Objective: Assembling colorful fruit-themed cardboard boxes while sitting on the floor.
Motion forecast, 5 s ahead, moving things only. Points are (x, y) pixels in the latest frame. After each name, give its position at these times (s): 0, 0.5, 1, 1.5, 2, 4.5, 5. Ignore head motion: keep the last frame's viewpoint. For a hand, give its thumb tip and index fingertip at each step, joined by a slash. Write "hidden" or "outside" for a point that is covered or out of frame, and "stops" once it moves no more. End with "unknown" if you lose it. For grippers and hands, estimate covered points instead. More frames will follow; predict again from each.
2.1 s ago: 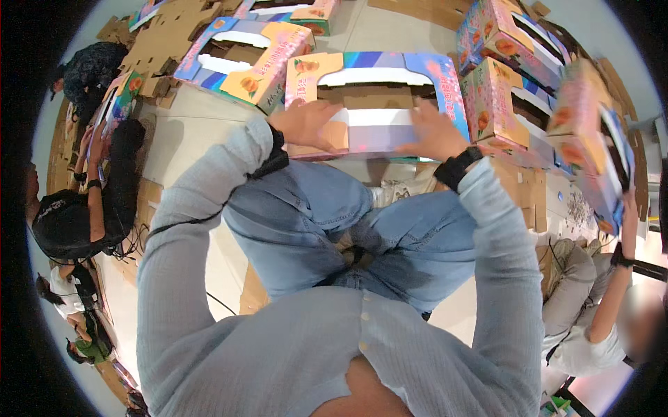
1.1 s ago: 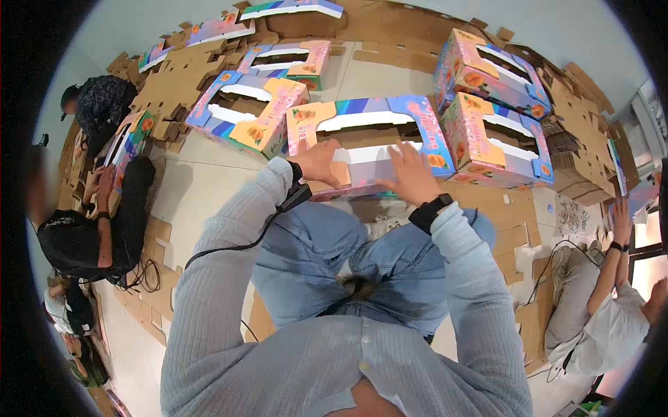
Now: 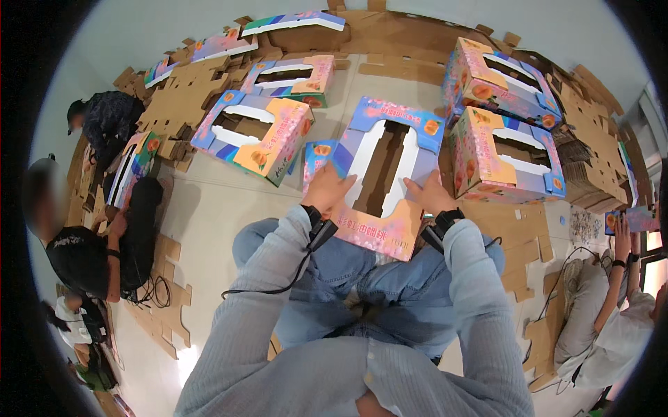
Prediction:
colorful peach-print cardboard box: (382, 172) (385, 175) (381, 174) (380, 173) (374, 152) (380, 172) (377, 170)
left hand: (352, 178)/(335, 165) (351, 182)/(332, 164) (360, 246)/(357, 232) (375, 268)/(376, 255) (340, 205)/(334, 189) (356, 173)/(348, 136) (348, 175)/(334, 144)
right hand: (406, 182)/(440, 170) (392, 188)/(440, 173) (423, 158)/(450, 147) (428, 125)/(442, 112) (444, 134)/(458, 135) (418, 162)/(417, 130) (425, 176)/(430, 148)

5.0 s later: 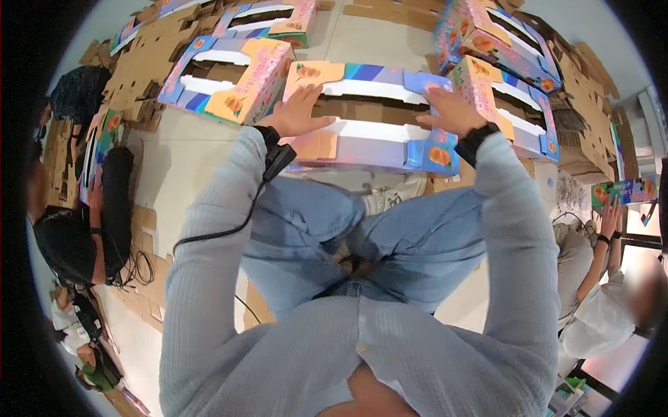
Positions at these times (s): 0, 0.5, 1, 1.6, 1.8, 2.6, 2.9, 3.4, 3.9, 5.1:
colorful peach-print cardboard box: (367, 113) (368, 114) (370, 110) (371, 110) (370, 111) (377, 113) (393, 106) (470, 101) (502, 107) (516, 92)
left hand: (335, 118)/(319, 84) (331, 158)/(322, 110) (310, 124)/(282, 98) (311, 124)/(286, 117) (303, 121)/(285, 114) (290, 99)/(302, 105) (310, 102)/(316, 105) (398, 77)/(399, 75) (461, 81)/(441, 72) (374, 140)/(353, 93)
right hand: (421, 122)/(426, 93) (415, 169)/(416, 127) (437, 158)/(446, 130) (508, 125)/(485, 124) (494, 111)/(471, 112) (471, 122)/(459, 121) (495, 123)/(486, 108) (558, 150)/(558, 144) (527, 154)/(528, 156) (538, 135)/(530, 135)

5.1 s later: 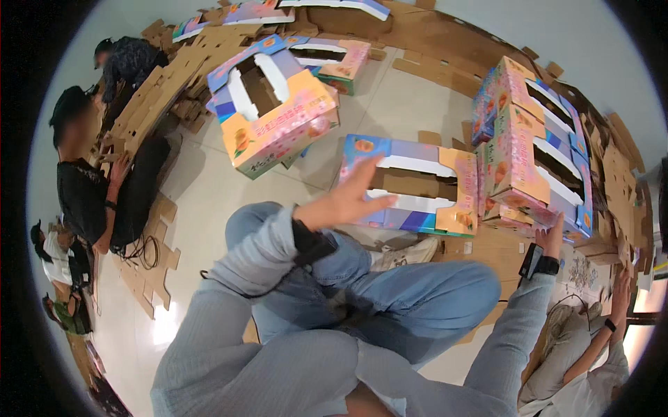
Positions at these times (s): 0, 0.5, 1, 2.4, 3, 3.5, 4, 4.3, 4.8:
colorful peach-print cardboard box: (271, 102) (268, 96) (307, 123) (396, 178) (396, 177) (395, 176) (392, 176) (391, 177) (378, 167)
colorful peach-print cardboard box: (318, 130) (318, 130) (318, 130) (269, 106) (222, 183) (218, 189) stops
colorful peach-print cardboard box: hidden hidden hidden hidden (272, 111) (272, 111) (270, 113) (266, 121) (263, 122)
left hand: (391, 204)/(382, 154) (289, 145)/(279, 103) (352, 168)/(347, 133) (300, 143)/(286, 118) (241, 213)/(235, 208) (274, 160)/(263, 147) (294, 155)/(287, 122) (287, 160)/(277, 135) (310, 166)/(297, 152)
right hand: (557, 215)/(550, 214) (524, 190)/(531, 175) (384, 229)/(393, 186) (465, 195)/(468, 194) (463, 197)/(469, 198) (463, 196)/(469, 196) (463, 195)/(473, 188) (485, 185)/(475, 192) (477, 178)/(465, 191)

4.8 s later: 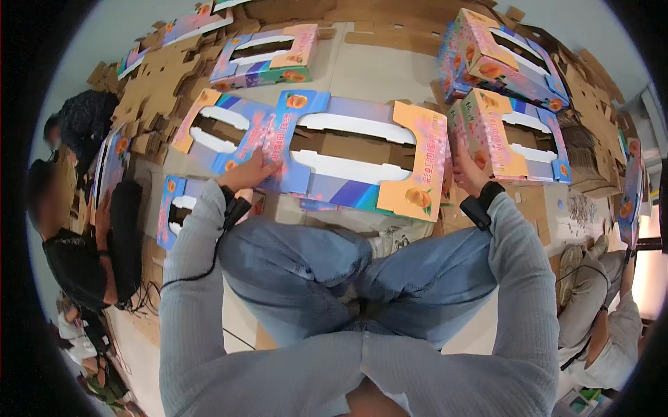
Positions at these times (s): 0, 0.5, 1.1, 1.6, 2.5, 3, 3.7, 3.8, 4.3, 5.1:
left hand: (282, 168)/(265, 156) (289, 177)/(281, 185) (396, 207)/(378, 156) (386, 216)/(377, 163) (322, 219)/(324, 162) (324, 216)/(324, 167) (348, 181)/(346, 155) (363, 175)/(359, 154) (370, 126)/(379, 129) (389, 127)/(402, 118)
right hand: (459, 139)/(449, 154) (437, 147)/(444, 132) (416, 203)/(415, 161) (412, 207)/(407, 159) (411, 207)/(407, 159) (411, 210)/(408, 162) (400, 161)/(405, 131) (401, 148)/(408, 113) (400, 143)/(402, 98) (409, 144)/(404, 105)

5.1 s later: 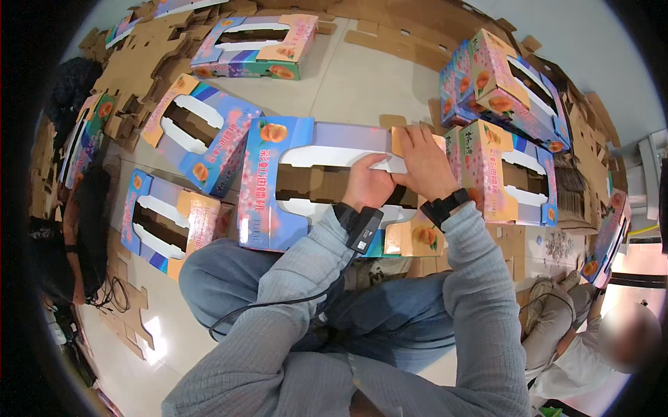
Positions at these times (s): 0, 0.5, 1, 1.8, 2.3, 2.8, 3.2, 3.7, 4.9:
left hand: (382, 153)/(397, 144) (386, 160)/(399, 146) (387, 161)/(397, 147) (371, 163)/(375, 163) (305, 172)/(295, 119) (308, 170)/(304, 114) (318, 163)/(304, 124) (291, 152)/(312, 158) (301, 141)/(306, 139)
right hand: (400, 173)/(403, 129) (399, 177)/(402, 131) (401, 176)/(400, 132) (395, 170)/(399, 131) (325, 171)/(333, 126) (325, 164)/(333, 125) (328, 159)/(335, 134) (324, 163)/(331, 121) (311, 144)/(312, 126)

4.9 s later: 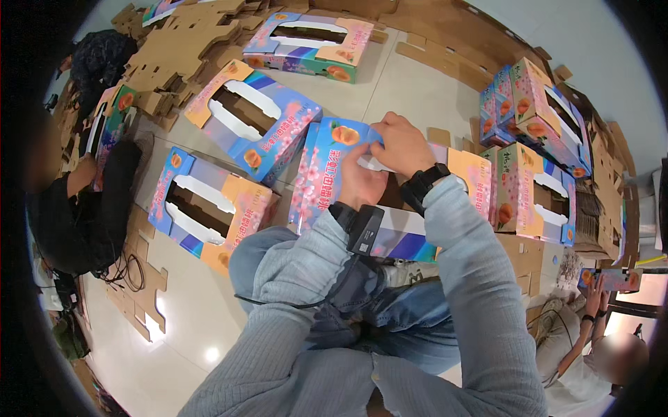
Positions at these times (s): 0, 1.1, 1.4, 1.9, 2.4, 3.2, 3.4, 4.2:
left hand: (366, 142)/(370, 141) (366, 148)/(373, 141) (371, 146)/(378, 142) (376, 153)/(376, 149) (356, 147)/(374, 145) (362, 131)/(358, 126) (360, 130)/(354, 125) (423, 242)/(422, 199)
right hand: (375, 146)/(375, 130) (385, 141)/(381, 133) (382, 140)/(379, 132) (374, 146)/(377, 134) (449, 198)/(449, 174) (468, 251)/(473, 210) (467, 249)/(475, 209) (438, 185)/(453, 141)

